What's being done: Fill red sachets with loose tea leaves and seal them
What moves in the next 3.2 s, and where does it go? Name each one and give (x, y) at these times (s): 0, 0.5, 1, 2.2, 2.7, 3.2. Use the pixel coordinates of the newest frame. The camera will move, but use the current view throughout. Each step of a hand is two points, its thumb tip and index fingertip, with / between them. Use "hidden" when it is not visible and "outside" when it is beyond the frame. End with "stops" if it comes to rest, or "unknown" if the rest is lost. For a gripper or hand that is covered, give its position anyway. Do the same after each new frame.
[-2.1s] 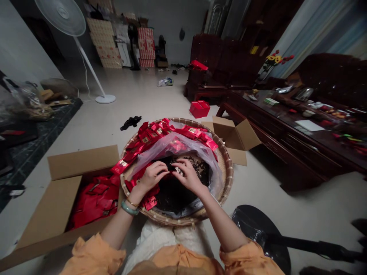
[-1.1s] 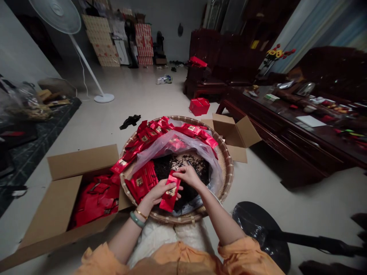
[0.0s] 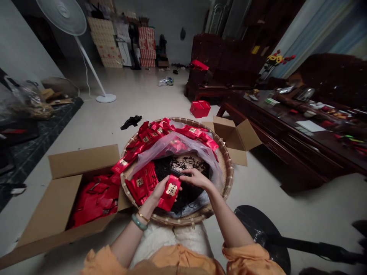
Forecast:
black corded heat sealer: (181, 175) (179, 174) (182, 171) (179, 175) (182, 172) (190, 176)
right hand: (179, 178)/(177, 175) (178, 176)/(175, 173) (181, 174)/(179, 175) (178, 178)/(175, 176) (181, 175)/(179, 170) (182, 168)/(181, 169)

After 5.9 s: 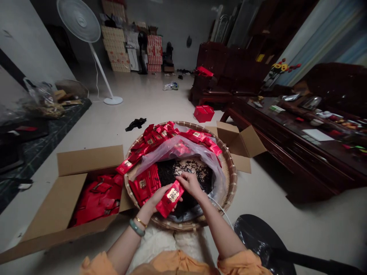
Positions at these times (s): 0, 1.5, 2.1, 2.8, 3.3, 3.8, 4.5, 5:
left hand: (173, 183)/(181, 193) (147, 178)/(145, 170) (150, 181)/(148, 174) (151, 178)/(154, 171) (168, 185)/(167, 183) (172, 187)/(172, 185) stops
right hand: (177, 177)/(180, 183) (151, 199)/(152, 192) (147, 197)/(152, 194) (166, 181)/(162, 181) (177, 181)/(175, 171) (182, 183)/(181, 172) (182, 185)/(181, 173) (180, 183)/(179, 184)

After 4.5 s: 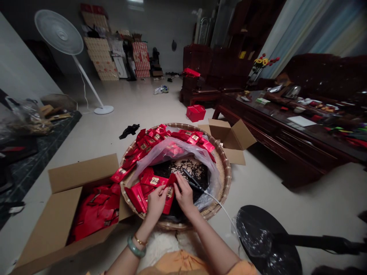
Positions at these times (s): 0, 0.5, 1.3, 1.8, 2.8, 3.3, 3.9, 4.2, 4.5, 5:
red sachet with gold label: (169, 194) (170, 194) (171, 197) (173, 195) (177, 189) (174, 194) (169, 183) (167, 182) stops
left hand: (168, 188)/(168, 188) (167, 190)/(168, 187) (172, 193)/(174, 188) (168, 187)/(171, 186) (156, 173)/(164, 173) (171, 187)/(172, 183) (169, 187)/(168, 178) (169, 185)/(165, 176) stops
right hand: (176, 185)/(175, 173) (175, 183)/(174, 184) (177, 188)/(178, 191) (178, 192)/(173, 192) (190, 183)/(181, 189) (184, 183)/(174, 191) (181, 185)/(179, 179) (172, 212)/(174, 186) (173, 209)/(172, 187) (179, 193)/(177, 182)

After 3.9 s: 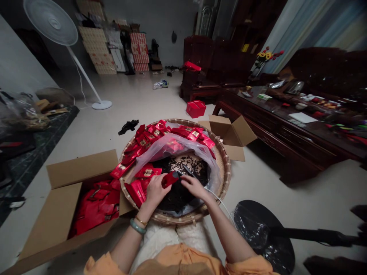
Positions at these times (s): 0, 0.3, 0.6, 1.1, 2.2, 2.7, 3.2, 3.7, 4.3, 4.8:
red sachet with gold label: (169, 180) (167, 178) (165, 178) (164, 178) (162, 177) (166, 178) (171, 179) (172, 178) (171, 178) (168, 179)
left hand: (169, 184)/(168, 174) (169, 182)/(165, 173) (167, 181)/(163, 172) (167, 181)/(162, 172) (165, 181)/(160, 172) (168, 181)/(164, 172) (173, 182)/(170, 174) (174, 181)/(170, 173) (173, 180)/(168, 172) (173, 181)/(167, 174)
right hand: (181, 182)/(179, 176) (172, 208)/(174, 182) (173, 204)/(172, 183) (179, 189)/(177, 178) (174, 188)/(171, 177) (189, 169)/(183, 170) (195, 159)/(191, 160) (192, 157)/(183, 159) (188, 161)/(177, 165) (177, 178)/(175, 170)

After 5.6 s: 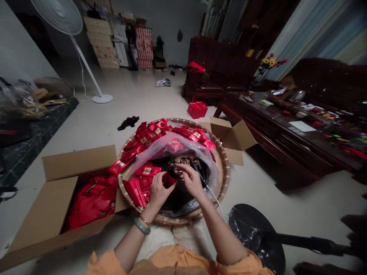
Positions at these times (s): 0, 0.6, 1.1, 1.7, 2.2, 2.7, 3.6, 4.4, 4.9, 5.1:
red sachet with gold label: (169, 180) (170, 181) (173, 180) (176, 184) (176, 188) (178, 192) (175, 197) (170, 192) (170, 195) (169, 195)
black corded heat sealer: (200, 173) (200, 173) (200, 173) (200, 173) (200, 173) (200, 173) (200, 173) (196, 166) (179, 177) (178, 177)
left hand: (173, 182)/(167, 173) (173, 183)/(168, 172) (175, 188)/(174, 180) (175, 182)/(178, 183) (174, 180)/(178, 186) (183, 195)/(182, 194) (178, 181)/(179, 186) (175, 181)/(176, 182) (169, 177)/(179, 185) (173, 180)/(178, 186)
right hand: (183, 173)/(175, 166) (180, 176)/(177, 173) (179, 172)/(178, 177) (177, 175)/(178, 177) (179, 171)/(180, 171) (176, 168)/(184, 177) (171, 172)/(180, 181) (193, 169)/(196, 161) (178, 179)/(176, 179) (177, 179)/(177, 181)

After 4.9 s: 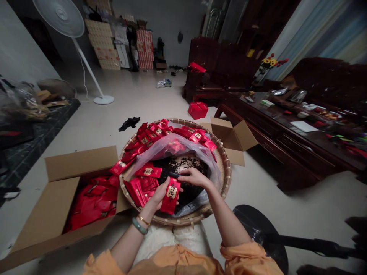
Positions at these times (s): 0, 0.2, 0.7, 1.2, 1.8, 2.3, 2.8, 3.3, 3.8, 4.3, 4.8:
red sachet with gold label: (171, 196) (170, 196) (170, 195) (170, 194) (170, 196) (169, 197) (168, 197) (169, 193) (170, 196) (171, 199) (185, 130)
black corded heat sealer: (179, 177) (179, 177) (179, 176) (182, 174) (180, 176) (180, 177) (180, 177) (190, 172) (193, 177) stops
left hand: (170, 177)/(180, 185) (174, 180)/(179, 186) (169, 178)/(180, 190) (169, 178)/(179, 191) (169, 179)/(179, 191) (169, 179)/(179, 191) (169, 179)/(179, 190) (167, 177)/(178, 187) (170, 177)/(177, 182) (172, 177)/(173, 179) (153, 178)/(154, 167)
right hand: (178, 179)/(177, 179) (178, 179)/(178, 181) (178, 179)/(178, 181) (181, 177)/(180, 176) (178, 179)/(178, 181) (177, 179)/(178, 182) (177, 180)/(177, 182) (185, 175)/(190, 171) (176, 176)/(178, 180) (174, 179)/(177, 182) (194, 148)/(189, 148)

